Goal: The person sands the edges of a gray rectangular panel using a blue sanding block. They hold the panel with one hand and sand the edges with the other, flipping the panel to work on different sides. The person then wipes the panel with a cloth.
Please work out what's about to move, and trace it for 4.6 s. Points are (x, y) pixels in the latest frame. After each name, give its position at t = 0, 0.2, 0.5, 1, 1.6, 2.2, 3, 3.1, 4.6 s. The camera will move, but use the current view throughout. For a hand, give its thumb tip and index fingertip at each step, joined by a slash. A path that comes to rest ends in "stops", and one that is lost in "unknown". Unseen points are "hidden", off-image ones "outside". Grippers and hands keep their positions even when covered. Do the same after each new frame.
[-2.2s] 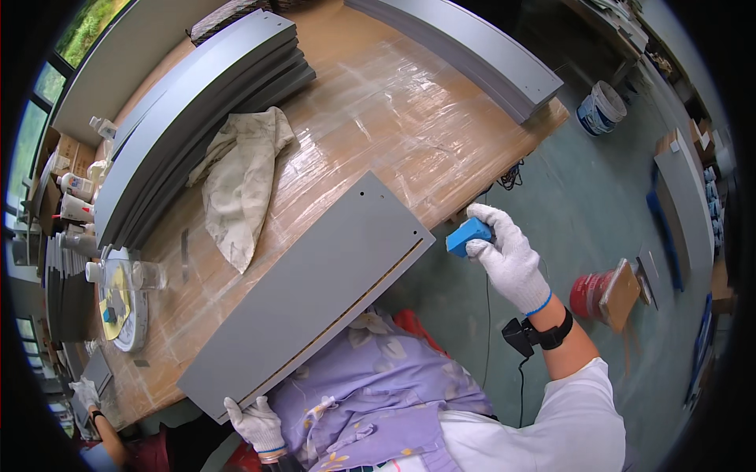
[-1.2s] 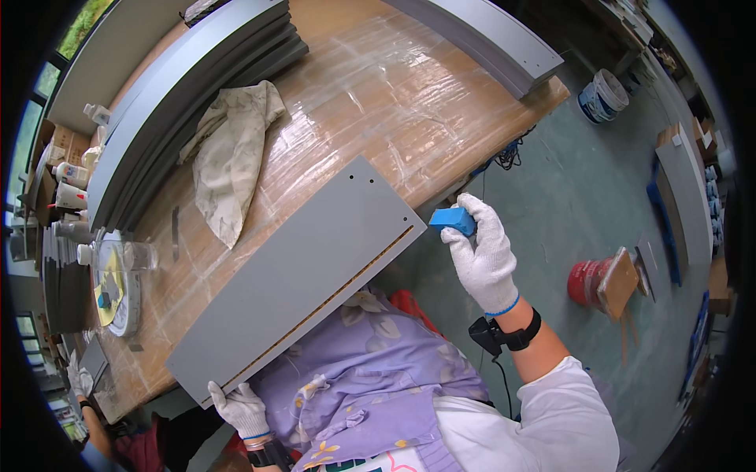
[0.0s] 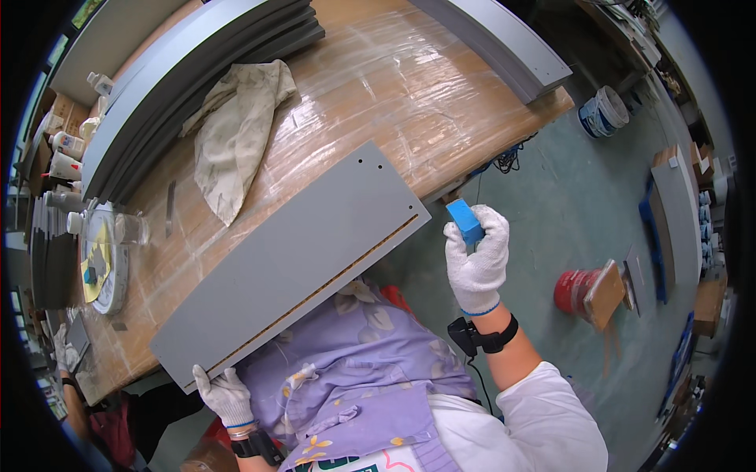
gray rectangular panel with groove: (291, 265) (290, 265) (287, 264) (289, 264) (306, 251) (295, 260) (270, 276) (268, 276) (199, 323)
blue sanding block: (465, 221) (431, 242) (435, 237) (468, 215) (419, 248) (356, 290) (293, 331) (289, 333) (219, 373)
left hand: (196, 369)/(201, 356) (197, 370)/(201, 355) (198, 370)/(200, 355) (201, 372)/(201, 357) (207, 350)/(212, 339) (208, 349)/(216, 334) (186, 369)/(186, 344) (186, 369)/(186, 344) (179, 372)/(194, 338)
right hand: (444, 233)/(473, 216) (411, 258)/(437, 236) (414, 255)/(440, 234) (450, 227)/(476, 210) (406, 261)/(428, 236) (354, 301)/(354, 282) (309, 336)/(280, 332) (310, 336)/(281, 332) (243, 378)/(208, 374)

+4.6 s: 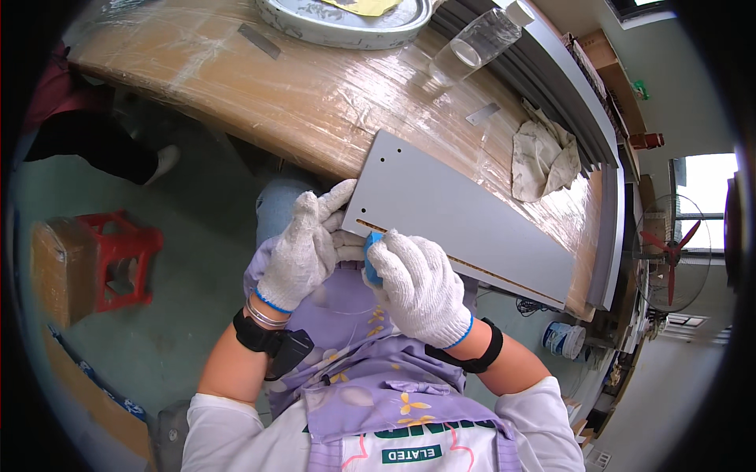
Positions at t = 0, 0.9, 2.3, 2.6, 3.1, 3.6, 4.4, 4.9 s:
gray rectangular panel with groove: (463, 219) (449, 214) (441, 214) (441, 215) (437, 208) (439, 204) (436, 211) (434, 211)
blue sanding block: (373, 256) (368, 250) (374, 251) (362, 245) (425, 255) (439, 250) (370, 243) (381, 253)
left hand: (298, 190)/(353, 186) (298, 192)/(363, 189) (300, 191)/(368, 190) (300, 189)/(369, 187) (294, 190)/(366, 187) (295, 190)/(363, 190) (298, 192)/(369, 191) (297, 192)/(369, 189)
right hand: (386, 285)/(379, 250) (366, 268)/(362, 232) (371, 266)/(371, 229) (365, 262)/(361, 224) (428, 257)/(429, 224) (447, 242)/(441, 217) (368, 267)/(373, 222) (374, 271)/(377, 232)

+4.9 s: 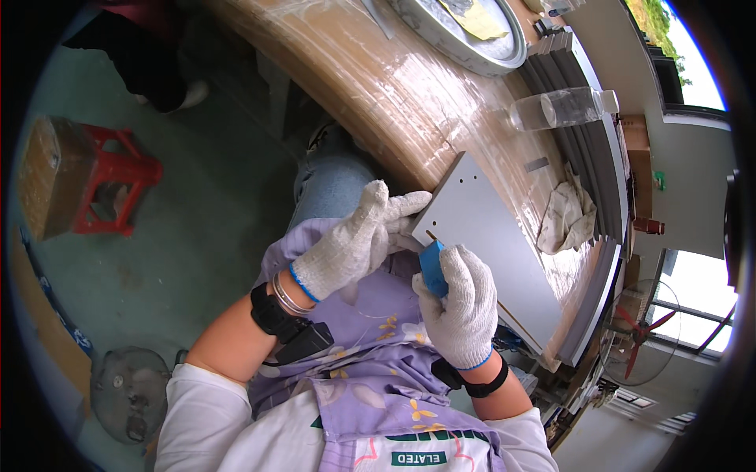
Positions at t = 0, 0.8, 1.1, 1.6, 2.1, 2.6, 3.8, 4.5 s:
gray rectangular panel with groove: (496, 244) (508, 266) (493, 273) (468, 269) (456, 261) (460, 263) (478, 273) (483, 268)
blue sanding block: (433, 268) (462, 302) (499, 332) (512, 346) (530, 362) (541, 363) (519, 325) (520, 325)
left hand: (375, 182)/(433, 201) (395, 189)/(416, 190) (396, 196)/(399, 185) (380, 169)/(382, 171) (370, 161)/(376, 161) (378, 166)/(379, 166) (405, 194)/(404, 200) (409, 196)/(407, 199)
right hand: (415, 282)/(442, 248) (448, 315)/(480, 294) (483, 334)/(514, 326) (499, 347)/(526, 345) (525, 362)/(544, 362) (552, 366)/(548, 351) (510, 336)/(532, 305) (512, 335)/(531, 306)

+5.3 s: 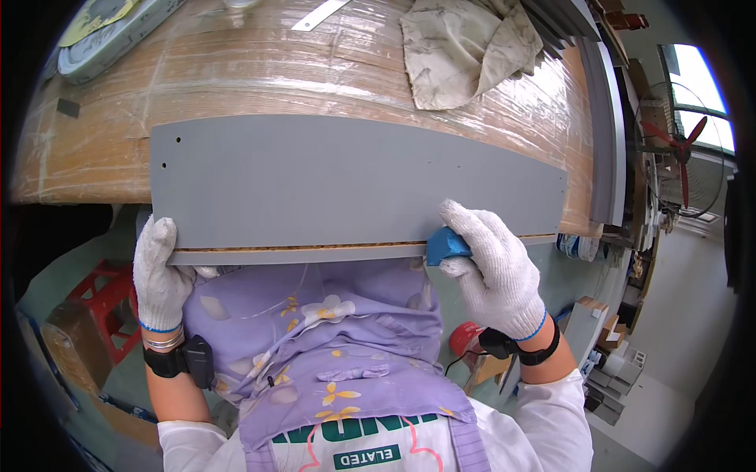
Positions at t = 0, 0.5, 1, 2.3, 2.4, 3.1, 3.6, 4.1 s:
gray rectangular panel with groove: (358, 186) (342, 181) (318, 178) (292, 180) (292, 180) (293, 181) (322, 179) (351, 183)
blue sanding block: (446, 245) (365, 255) (348, 256) (317, 253) (322, 251) (348, 245) (341, 301) (325, 322)
left hand: (162, 215)/(186, 202) (167, 218)/(196, 205) (174, 217)/(205, 201) (177, 218)/(207, 200) (177, 217)/(208, 200) (178, 216)/(209, 199) (178, 215)/(207, 198) (170, 215)/(202, 199)
right hand: (448, 263)/(449, 211) (371, 282)/(358, 210) (358, 281)/(329, 213) (335, 277)/(298, 211) (335, 276)/(300, 211) (356, 266)/(342, 198) (345, 322)/(321, 275) (321, 335)/(316, 275)

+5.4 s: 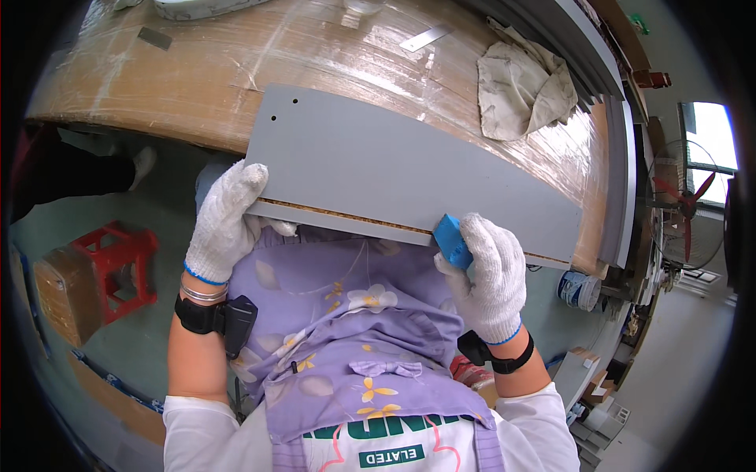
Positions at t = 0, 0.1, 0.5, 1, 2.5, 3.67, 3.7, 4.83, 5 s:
gray rectangular panel with groove: (419, 176) (417, 173) (411, 171) (410, 172) (425, 178) (422, 185) (421, 185) (499, 210) (518, 220)
blue sanding block: (452, 241) (450, 241) (448, 241) (453, 245) (518, 242) (593, 265) (598, 278) (567, 279) (567, 275)
left hand: (252, 169)/(283, 168) (254, 168)/(283, 168) (258, 168)/(283, 163) (257, 168)/(282, 163) (259, 169)/(286, 168) (178, 164)/(182, 114) (183, 163)/(186, 112) (173, 150)/(185, 95) (224, 157)/(217, 80)
right hand: (442, 259)/(461, 222) (441, 259)/(457, 222) (442, 261)/(456, 221) (442, 261)/(458, 225) (545, 241)/(495, 215) (604, 278)/(590, 258) (604, 288)/(591, 268) (573, 291)/(569, 274) (571, 287)/(569, 273)

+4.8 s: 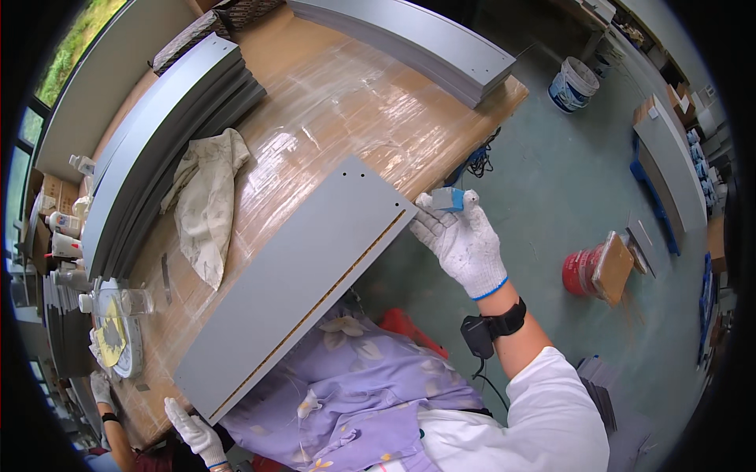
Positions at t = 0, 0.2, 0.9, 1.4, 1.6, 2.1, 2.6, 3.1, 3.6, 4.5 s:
gray rectangular panel with groove: (291, 287) (289, 289) (281, 306) (278, 308) (285, 319) (310, 353) (307, 360) (298, 328) (282, 286) (273, 295)
blue sanding block: (448, 199) (438, 201) (449, 256) (436, 267) (444, 256) (421, 250) (412, 249) (455, 244) (430, 258) (368, 145)
left hand: (193, 417)/(169, 402) (192, 414)/(160, 402) (257, 374)/(246, 331) (255, 375)/(243, 333) (257, 383)/(247, 344) (272, 397)/(266, 368) (272, 399)/(269, 370) (222, 393)/(211, 364) (215, 300)/(220, 292) (284, 362)/(253, 322)
right hand: (474, 192)/(441, 194) (465, 195)/(436, 197) (453, 259)/(448, 237) (437, 278)/(439, 247) (445, 261)/(445, 239) (423, 240)/(412, 232) (412, 245)/(406, 232) (471, 233)/(453, 230) (449, 239)/(408, 251) (366, 140)/(368, 122)

